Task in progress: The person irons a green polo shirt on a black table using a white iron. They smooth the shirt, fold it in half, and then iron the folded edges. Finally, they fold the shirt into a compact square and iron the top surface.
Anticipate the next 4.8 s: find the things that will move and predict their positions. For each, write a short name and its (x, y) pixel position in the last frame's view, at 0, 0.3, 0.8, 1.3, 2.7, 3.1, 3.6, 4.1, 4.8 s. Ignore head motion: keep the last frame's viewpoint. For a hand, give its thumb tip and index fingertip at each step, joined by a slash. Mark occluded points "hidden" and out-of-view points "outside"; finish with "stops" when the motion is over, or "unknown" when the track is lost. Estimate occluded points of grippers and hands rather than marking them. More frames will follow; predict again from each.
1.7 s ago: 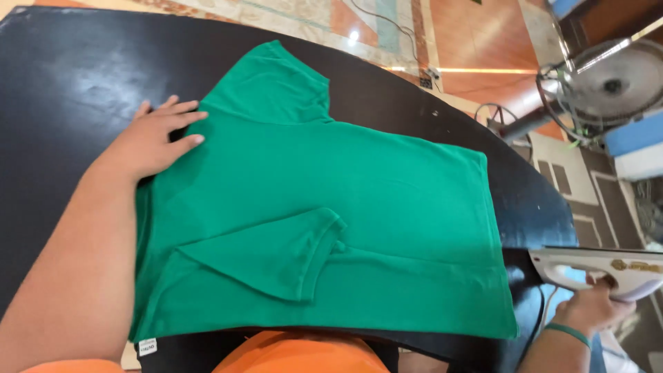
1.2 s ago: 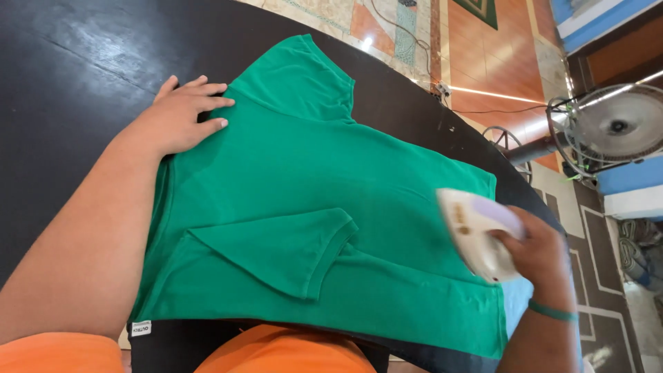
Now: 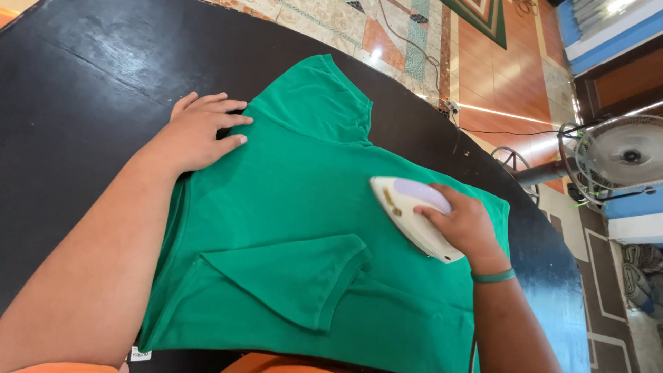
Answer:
white iron with lilac handle: (416, 216) (406, 223) (406, 213) (402, 220) (403, 215) (398, 215) (383, 205) (405, 205) (497, 251)
left hand: (244, 135)/(248, 121) (244, 135)/(247, 120) (244, 133)/(248, 120) (242, 127)/(247, 118) (234, 120)/(233, 100) (244, 134)/(249, 115) (239, 133)/(243, 116) stops
right hand: (420, 213)/(427, 187) (418, 227)/(419, 195) (411, 214)/(416, 185) (408, 225)/(409, 194) (415, 215)/(417, 192) (405, 218)/(404, 186) (392, 209)/(394, 180) (405, 195)/(420, 182) (497, 233)/(509, 238)

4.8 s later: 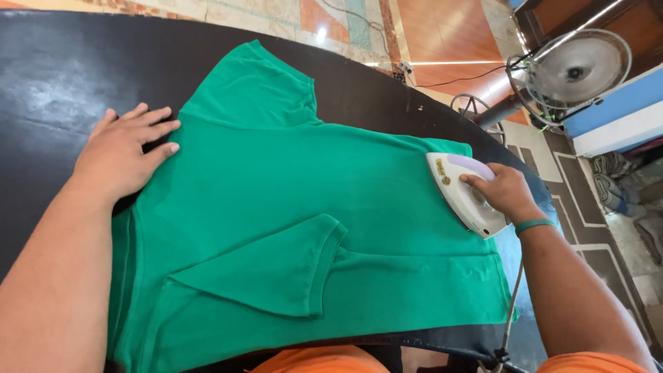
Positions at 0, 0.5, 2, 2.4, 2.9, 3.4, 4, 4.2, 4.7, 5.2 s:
white iron with lilac handle: (466, 193) (430, 197) (322, 174) (273, 170) (244, 157) (237, 156) (224, 171) (219, 185) (260, 175) (411, 188)
left hand: (174, 144)/(179, 124) (173, 144)/(179, 124) (170, 140)/(175, 123) (151, 133)/(170, 116) (143, 140)/(166, 118) (137, 140)/(174, 124) (133, 139)/(174, 123) (133, 140)/(172, 125) (167, 143)/(174, 123) (174, 147)/(178, 124)
right hand: (462, 176)/(475, 178) (431, 192)/(440, 180) (322, 174)/(323, 150) (268, 167)/(273, 141) (230, 146)/(250, 128) (223, 147)/(243, 130) (211, 170)/(230, 147) (213, 186)/(219, 157) (253, 173)/(264, 150) (408, 176)/(421, 167)

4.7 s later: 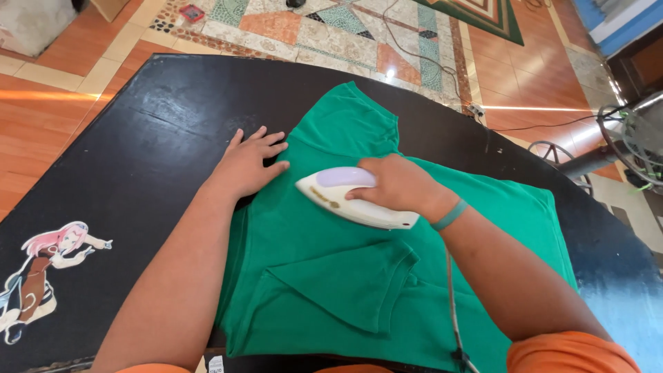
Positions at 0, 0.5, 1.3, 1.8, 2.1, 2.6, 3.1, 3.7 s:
white iron with lilac handle: (350, 197) (489, 229) (536, 261) (573, 257) (597, 262) outside outside (654, 326)
left hand: (281, 161)/(287, 146) (283, 165)/(288, 147) (283, 167)/(287, 150) (282, 167)/(286, 150) (282, 166)/(287, 148) (282, 164)/(283, 148) (282, 166)/(283, 148) (332, 258)/(325, 215)
right hand: (347, 194)/(357, 176) (488, 217)/(502, 210) (540, 255)/(543, 246) (576, 228)/(593, 247) (605, 240)/(620, 259) outside outside (575, 324)/(606, 297)

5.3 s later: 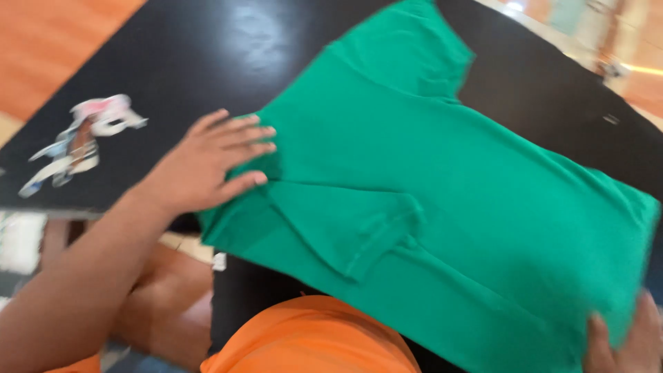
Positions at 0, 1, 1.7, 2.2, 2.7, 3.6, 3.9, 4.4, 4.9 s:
green polo shirt: (420, 212) (403, 218) (399, 253) (397, 251) (404, 241) (413, 248) (409, 248) (419, 251) (427, 258)
left hand: (262, 179)/(274, 148) (367, 16)/(362, 14) (238, 167)/(239, 155) (263, 101)/(257, 112) (291, 108)/(291, 108) (359, 188)/(375, 171) (356, 173)/(375, 140) (361, 173)/(359, 155) (315, 287)/(331, 295)
right hand: (593, 317)/(646, 295) outside (630, 365)/(634, 357) (636, 330)/(634, 322) (611, 276)/(615, 277) (444, 259)/(440, 244) stops

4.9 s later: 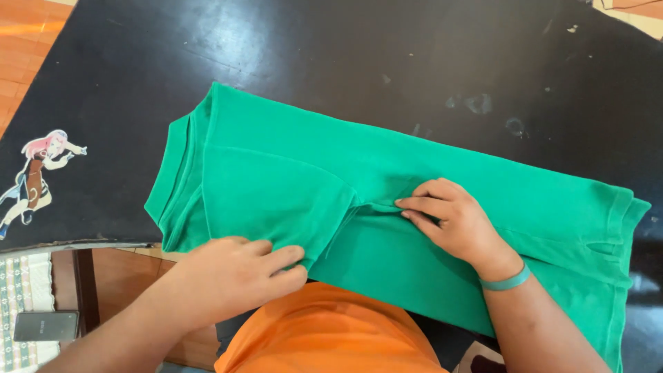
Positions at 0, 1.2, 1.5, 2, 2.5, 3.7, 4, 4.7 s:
green polo shirt: (399, 218) (376, 214) (390, 194) (400, 197) (401, 199) (385, 186) (390, 180) (403, 199)
left hand: (271, 270)/(286, 275) (237, 83)/(238, 91) (248, 67)/(249, 75) (407, 124)/(408, 103) (385, 117)/(374, 107) (246, 77)/(242, 73) (225, 101)/(214, 67) (124, 191)/(122, 164)
right hand: (404, 215)/(396, 203) (593, 171)/(589, 172) (620, 148)/(612, 151) (434, 133)/(441, 123) (445, 126)/(456, 124) (583, 131)/(599, 149) (550, 153)/(564, 146) (556, 168)/(578, 152)

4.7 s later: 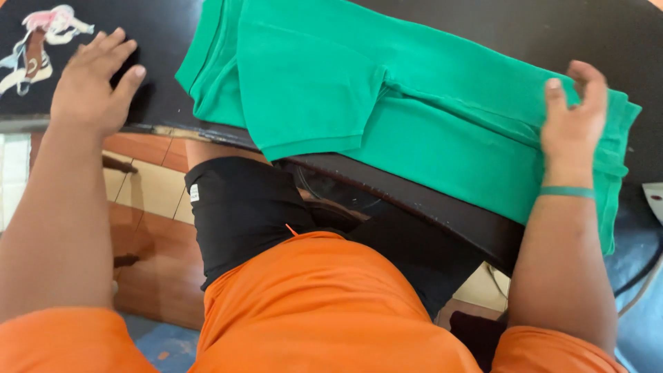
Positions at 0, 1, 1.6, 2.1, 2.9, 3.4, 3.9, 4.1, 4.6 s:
white iron with lilac handle: (655, 201) (655, 201) (655, 201) (655, 201) (655, 201) (655, 201) (655, 201) (655, 201) outside
right hand: (552, 84)/(573, 65) (559, 84)/(573, 70) (564, 81)/(583, 77) (574, 74)/(581, 60) (553, 67)/(568, 54) (536, 97)/(581, 80) (629, 102)/outside outside outside

